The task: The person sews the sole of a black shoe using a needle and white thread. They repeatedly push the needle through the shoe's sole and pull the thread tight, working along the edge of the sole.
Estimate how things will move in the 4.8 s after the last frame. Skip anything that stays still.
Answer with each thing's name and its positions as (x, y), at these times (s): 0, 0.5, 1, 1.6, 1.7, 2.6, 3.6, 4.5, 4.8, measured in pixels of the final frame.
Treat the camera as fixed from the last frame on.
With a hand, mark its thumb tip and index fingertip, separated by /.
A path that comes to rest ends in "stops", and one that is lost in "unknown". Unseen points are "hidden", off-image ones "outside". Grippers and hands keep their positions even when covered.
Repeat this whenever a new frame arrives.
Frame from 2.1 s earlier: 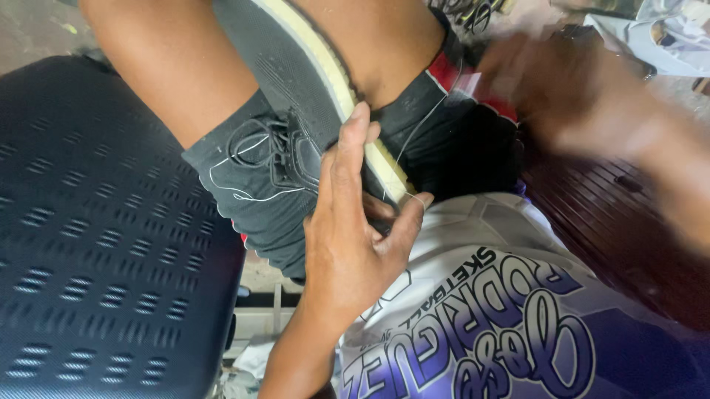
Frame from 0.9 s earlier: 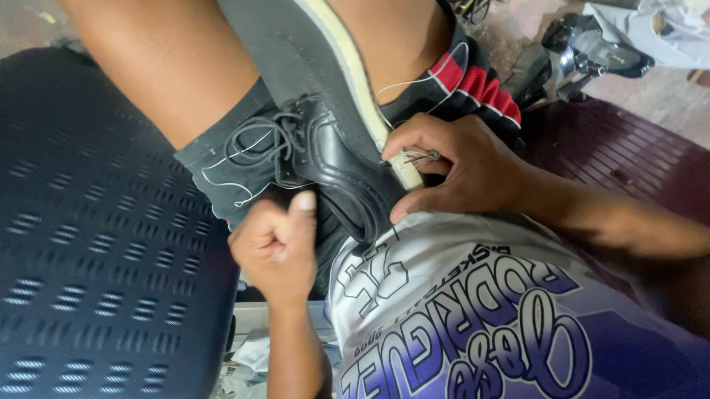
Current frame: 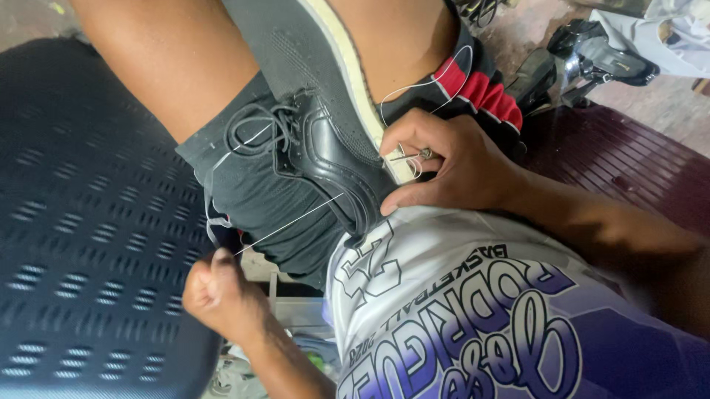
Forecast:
black shoe with cream sole: (331, 120) (331, 125) (333, 123) (333, 126) (325, 121) (324, 121) (317, 114) (327, 112) (325, 111)
sewing awl with wooden handle: (424, 154) (427, 152) (434, 146) (455, 128) (455, 132) (455, 166) hidden (399, 168) (395, 169)
white thread: (288, 225) (241, 194) (233, 189) (228, 195) (228, 194) (423, 139) (214, 195) (384, 103) (384, 103)
left hand: (226, 244)/(237, 272) (352, 205)/(339, 197) (341, 198)/(333, 209) (351, 214)/(344, 191) (349, 211)/(343, 189) (350, 206)/(341, 205) (361, 207)/(341, 189) (360, 199)/(353, 193) (360, 200)/(352, 196)
right hand: (390, 214)/(388, 151) (396, 219)/(377, 126) (414, 212)/(401, 112) (421, 169)/(414, 115) (412, 190)/(406, 131) (442, 173)/(455, 173) (378, 139)/(394, 151) (435, 170)/(405, 159) (437, 176)/(406, 161)

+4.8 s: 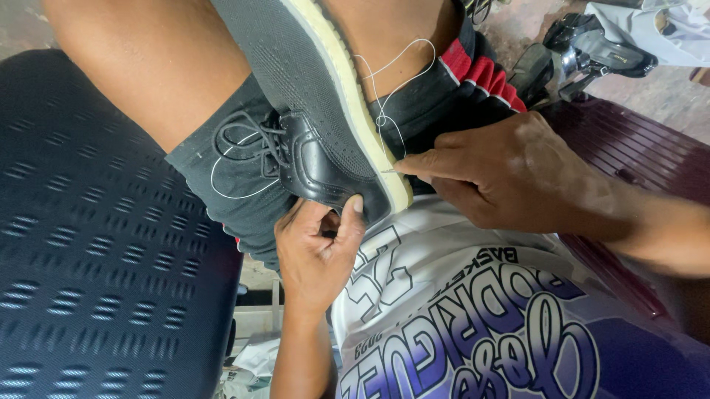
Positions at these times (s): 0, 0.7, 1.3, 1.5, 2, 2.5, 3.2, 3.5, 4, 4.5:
black shoe with cream sole: (322, 113) (325, 112) (316, 117) (317, 115) (313, 120) (323, 130) (326, 150) (312, 170) (317, 168) (337, 170)
sewing awl with wooden handle: (394, 170) (387, 168) (394, 166) (389, 165) (380, 173) (387, 170) (382, 194) (386, 221) (394, 232) (401, 229)
white thread: (380, 105) (380, 105) (380, 105) (380, 105) (380, 105) (260, 247) (253, 245) (257, 260) (258, 273) (253, 278)
left hand: (359, 201)/(351, 197) (361, 197)/(354, 203) (365, 201)/(352, 209) (365, 195)/(346, 212) (334, 204)/(325, 197) (247, 248)/(241, 251) (274, 229)/(294, 237) (323, 230)/(338, 244) (337, 232)/(343, 261) (330, 236)/(347, 231)
right hand: (435, 175)/(404, 162) (439, 195)/(420, 173) (406, 170)/(424, 165) (400, 171)/(423, 166) (391, 176)/(401, 167) (403, 169)/(414, 165) (401, 205)/(402, 188) (402, 233)/(411, 217) (406, 239)/(425, 226) (410, 240)/(427, 226)

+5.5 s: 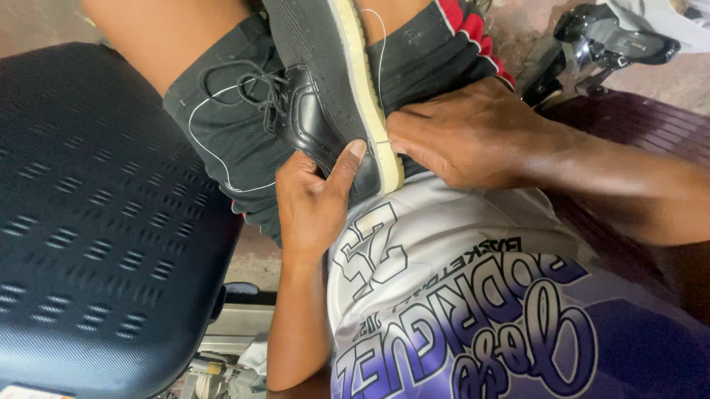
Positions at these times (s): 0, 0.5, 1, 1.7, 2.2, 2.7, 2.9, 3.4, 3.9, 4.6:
black shoe with cream sole: (331, 91) (336, 80) (333, 70) (319, 66) (322, 68) (320, 69) (322, 72) (322, 73) (318, 75) (326, 72)
sewing awl with wooden handle: (385, 142) (388, 127) (390, 120) (388, 117) (387, 114) (381, 120) (378, 119) (385, 116) (427, 108) (384, 120)
white thread: (224, 168) (215, 157) (213, 146) (216, 141) (216, 141) (216, 141) (216, 141) (216, 141) (216, 141) (233, 150)
left hand: (359, 143)/(356, 144) (362, 131)/(347, 157) (361, 124)/(351, 141) (349, 121)/(343, 131) (352, 123)/(343, 140) (356, 124)/(347, 139) (357, 129)/(347, 143) (355, 132)/(348, 139) (352, 132)/(346, 149) (366, 141)/(351, 145)
right hand: (399, 150)/(412, 138) (407, 133)/(409, 120) (389, 130)/(417, 121) (436, 84)/(460, 74) (416, 113)/(395, 104) (420, 122)/(393, 115) (414, 121)/(401, 112) (416, 110)/(399, 114) (407, 111)/(397, 114) (401, 118)/(412, 119)

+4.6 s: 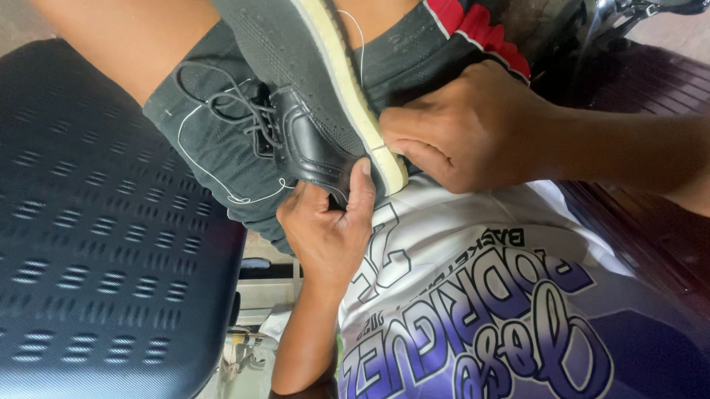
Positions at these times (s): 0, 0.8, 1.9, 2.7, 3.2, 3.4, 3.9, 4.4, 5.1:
black shoe with cream sole: (316, 94) (318, 94) (317, 93) (312, 88) (309, 87) (306, 87) (315, 74) (310, 68) (294, 80)
sewing awl with wooden handle: (383, 146) (419, 123) (383, 141) (378, 131) (423, 101) (406, 113) (469, 100) (429, 103) (448, 137)
white thread: (227, 191) (244, 201) (221, 185) (216, 181) (206, 188) (203, 189) (402, 126) (363, 149) (400, 172)
left hand: (365, 165)/(349, 169) (223, 226)/(222, 232) (320, 162)/(326, 166) (323, 171)/(322, 183) (327, 171)/(321, 184) (322, 167)/(313, 177) (401, 179)/(384, 161) (350, 171)/(344, 138) (364, 179)/(374, 123)
right hand: (400, 143)/(413, 144) (396, 137)/(407, 134) (394, 151)/(406, 137) (381, 151)/(404, 121) (401, 142)/(465, 99) (418, 113)/(486, 91) (439, 126)/(508, 103) (398, 133)/(380, 95) (430, 175)/(427, 173)

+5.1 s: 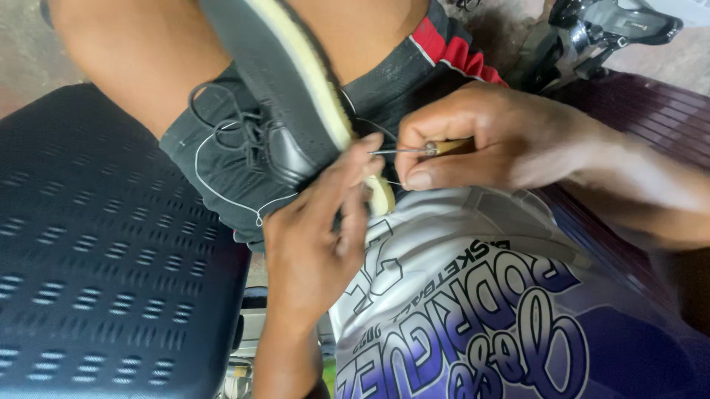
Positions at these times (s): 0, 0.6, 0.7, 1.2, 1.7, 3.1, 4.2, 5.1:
black shoe with cream sole: (291, 102) (305, 98) (305, 105) (309, 149) (312, 129) (315, 113) (312, 107) (312, 97)
sewing awl with wooden handle: (433, 149) (421, 163) hidden hidden hidden (403, 142) (426, 133) hidden
white thread: (388, 180) (366, 176) (377, 147) (382, 113) (390, 129) (280, 210) (222, 185) (229, 180)
left hand: (356, 188)/(360, 136) (403, 203)/(329, 106) (406, 206)/(329, 107) (408, 207)/(336, 122) (408, 199)/(340, 103) (245, 229)/(233, 236) (322, 199)/(321, 186) (330, 182)/(313, 216)
right hand: (417, 183)/(416, 182) (392, 165)/(405, 159) (416, 123)/(437, 116) (579, 39)/(576, 24) (430, 165)/(414, 144) (377, 205)/(369, 133) (400, 151)/(420, 138) (343, 126)/(375, 133)

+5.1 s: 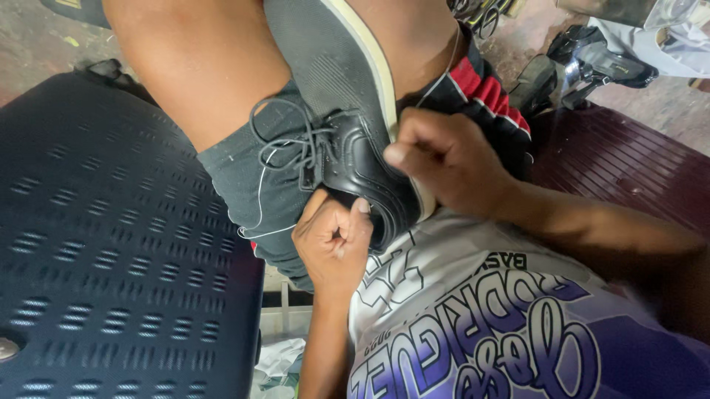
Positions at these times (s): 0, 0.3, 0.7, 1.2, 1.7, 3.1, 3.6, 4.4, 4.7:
black shoe with cream sole: (355, 120) (359, 120) (359, 133) (341, 153) (344, 158) (341, 139) (344, 141) (355, 146) (365, 144)
sewing awl with wooden handle: hidden hidden (462, 171) (430, 208) (411, 210) (446, 180) (402, 187) (430, 175) (450, 158)
white thread: (261, 194) (259, 198) (256, 207) (422, 134) (422, 134) (422, 134) (422, 134) (265, 220) (270, 249)
left hand: (362, 202)/(344, 235) (366, 206)/(354, 218) (396, 198)/(380, 209) (377, 235)/(369, 228) (378, 235)/(370, 228) (375, 215)/(372, 212) (380, 212)/(370, 210) (286, 237)/(302, 240) (267, 257)/(257, 250)
right hand: (387, 152)/(415, 161) (405, 146)/(424, 162) (460, 141)/(440, 170) (467, 211)/(444, 201) (447, 211)/(424, 200) (432, 179)/(422, 185) (422, 180)/(432, 182) (422, 176)/(434, 179) (428, 170)/(433, 167)

